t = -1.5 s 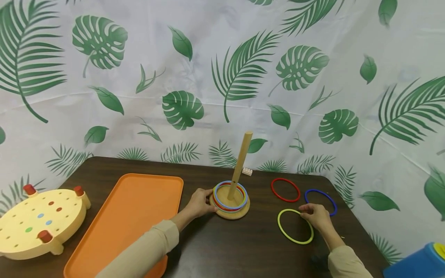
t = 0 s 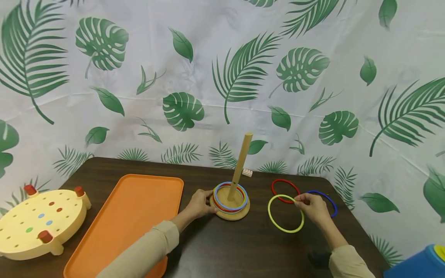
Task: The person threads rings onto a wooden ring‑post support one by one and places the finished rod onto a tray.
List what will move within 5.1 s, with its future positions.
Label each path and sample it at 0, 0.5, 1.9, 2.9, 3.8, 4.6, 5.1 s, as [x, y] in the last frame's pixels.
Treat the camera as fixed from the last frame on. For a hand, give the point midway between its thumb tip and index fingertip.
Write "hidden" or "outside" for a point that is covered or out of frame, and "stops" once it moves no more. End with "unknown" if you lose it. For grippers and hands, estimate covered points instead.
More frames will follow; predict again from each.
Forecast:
yellow-green plastic ring: [286, 214] [283, 194] [257, 150] [251, 152] [244, 170] [237, 188] [234, 191]
right hand: [297, 202] [295, 182] [271, 140] [265, 143] [258, 162] [251, 179] [247, 183]

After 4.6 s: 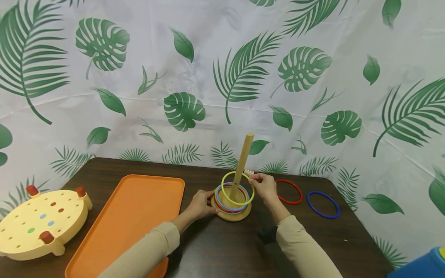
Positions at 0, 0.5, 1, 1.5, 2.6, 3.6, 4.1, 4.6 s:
yellow-green plastic ring: [238, 188] [235, 192] [232, 194] stops
right hand: [252, 180] [248, 183] [246, 185] [246, 186] [248, 186] [292, 185] [302, 186] [302, 185]

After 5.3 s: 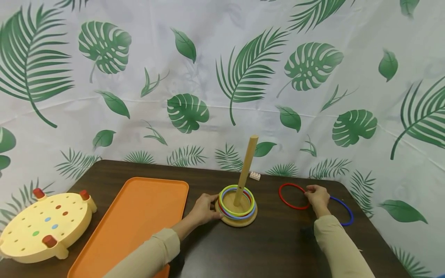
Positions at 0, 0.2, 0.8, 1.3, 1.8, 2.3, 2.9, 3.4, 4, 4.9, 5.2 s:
red plastic ring: [295, 196] [294, 196] [292, 196] [293, 195] [297, 190] [298, 175] [290, 157] [275, 149] [257, 153] [245, 187] [241, 191]
right hand: [309, 191] [309, 192] [308, 193] [309, 193] [313, 190] [313, 174] [302, 153] [286, 145] [270, 147] [259, 180] [257, 185]

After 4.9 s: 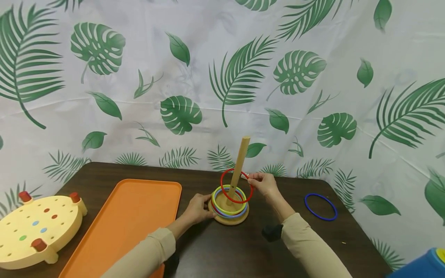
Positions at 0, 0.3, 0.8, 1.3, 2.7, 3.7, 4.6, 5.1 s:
red plastic ring: [237, 186] [234, 190] [232, 194] [231, 196] stops
right hand: [251, 179] [248, 184] [246, 186] [244, 187] [244, 191] [265, 188] [329, 203] [342, 211]

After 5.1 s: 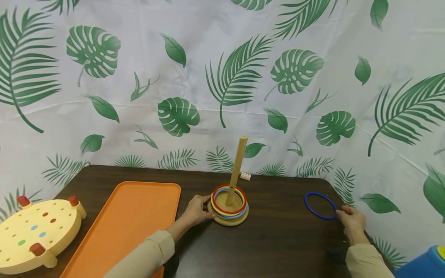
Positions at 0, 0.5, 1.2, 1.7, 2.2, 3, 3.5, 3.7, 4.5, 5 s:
dark blue plastic ring: [321, 205] [321, 206] [321, 207] [321, 209] [320, 206] [304, 176] [288, 156] [283, 154] [263, 151] [250, 152]
right hand: [342, 210] [340, 212] [340, 212] [341, 213] [338, 210] [318, 178] [301, 158] [296, 154] [276, 149] [263, 149]

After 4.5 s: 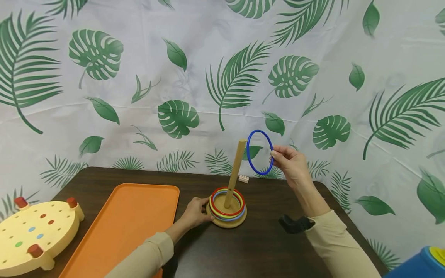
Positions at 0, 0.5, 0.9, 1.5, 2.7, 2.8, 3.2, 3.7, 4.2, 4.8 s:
dark blue plastic ring: [260, 152] [248, 153] [243, 156] [240, 164] [231, 191] [230, 191] [228, 195] [229, 197] stops
right hand: [273, 150] [261, 151] [257, 153] [255, 161] [246, 183] [245, 184] [243, 187] [243, 190] stops

